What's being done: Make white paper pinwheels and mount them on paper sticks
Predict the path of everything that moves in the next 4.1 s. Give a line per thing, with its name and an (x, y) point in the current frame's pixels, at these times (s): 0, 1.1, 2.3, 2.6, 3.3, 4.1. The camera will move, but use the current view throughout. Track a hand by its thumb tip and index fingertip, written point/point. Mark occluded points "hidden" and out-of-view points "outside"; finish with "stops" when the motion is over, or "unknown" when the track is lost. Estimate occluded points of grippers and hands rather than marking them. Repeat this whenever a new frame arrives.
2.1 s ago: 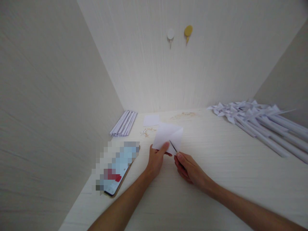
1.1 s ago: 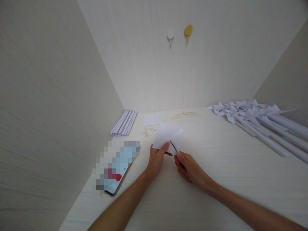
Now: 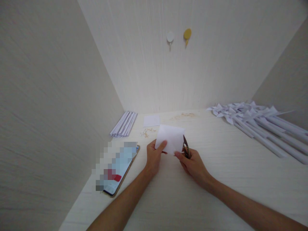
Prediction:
white paper square: (170, 139) (165, 136) (155, 130) (155, 131) (157, 132) (161, 133)
small metal thread snips: (187, 149) (203, 141) (178, 156) (187, 150) (178, 156) (177, 156)
left hand: (167, 142)/(166, 144) (165, 141)/(163, 145) (163, 138)/(165, 141) (161, 139)/(164, 141) (163, 139)/(165, 141) (167, 141)/(170, 143)
right hand: (174, 151)/(181, 158) (192, 138)/(194, 146) (177, 151)/(175, 163) (185, 143)/(183, 153) (176, 150)/(176, 163) (175, 151)/(176, 164)

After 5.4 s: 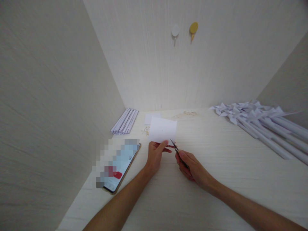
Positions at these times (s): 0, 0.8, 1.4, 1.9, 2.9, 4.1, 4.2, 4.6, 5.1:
white paper square: (163, 131) (164, 131) (164, 131) (162, 129) (170, 135) (169, 136) (168, 136) (168, 137) (162, 130)
left hand: (169, 140)/(172, 141) (169, 139)/(173, 142) (169, 140)/(173, 142) (168, 139)/(172, 143) (175, 145)/(175, 146) (165, 139)/(162, 138) (165, 139)/(164, 138) (166, 139)/(163, 138) (160, 134)/(158, 137)

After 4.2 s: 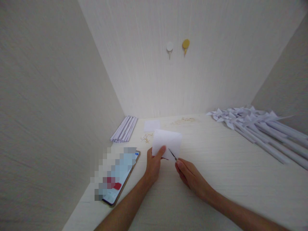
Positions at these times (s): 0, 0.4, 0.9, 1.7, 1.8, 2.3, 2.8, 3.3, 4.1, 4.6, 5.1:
white paper square: (167, 144) (167, 144) (160, 138) (165, 137) (163, 136) (162, 136) (163, 137) (163, 137) (164, 137) (162, 139) (165, 141)
left hand: (164, 146)/(163, 146) (165, 147)/(162, 145) (159, 142)/(157, 145) (171, 148)/(169, 162) (168, 146)/(171, 156) (168, 145)/(172, 149) (169, 146)/(173, 151) (169, 147)/(173, 151) (170, 147)/(174, 153) (165, 146)/(166, 148) (169, 148)/(169, 149)
right hand: (176, 160)/(179, 174) (177, 160)/(180, 173) (177, 160)/(180, 174) (181, 154)/(181, 167) (180, 155)/(180, 168) (178, 156)/(179, 171) stops

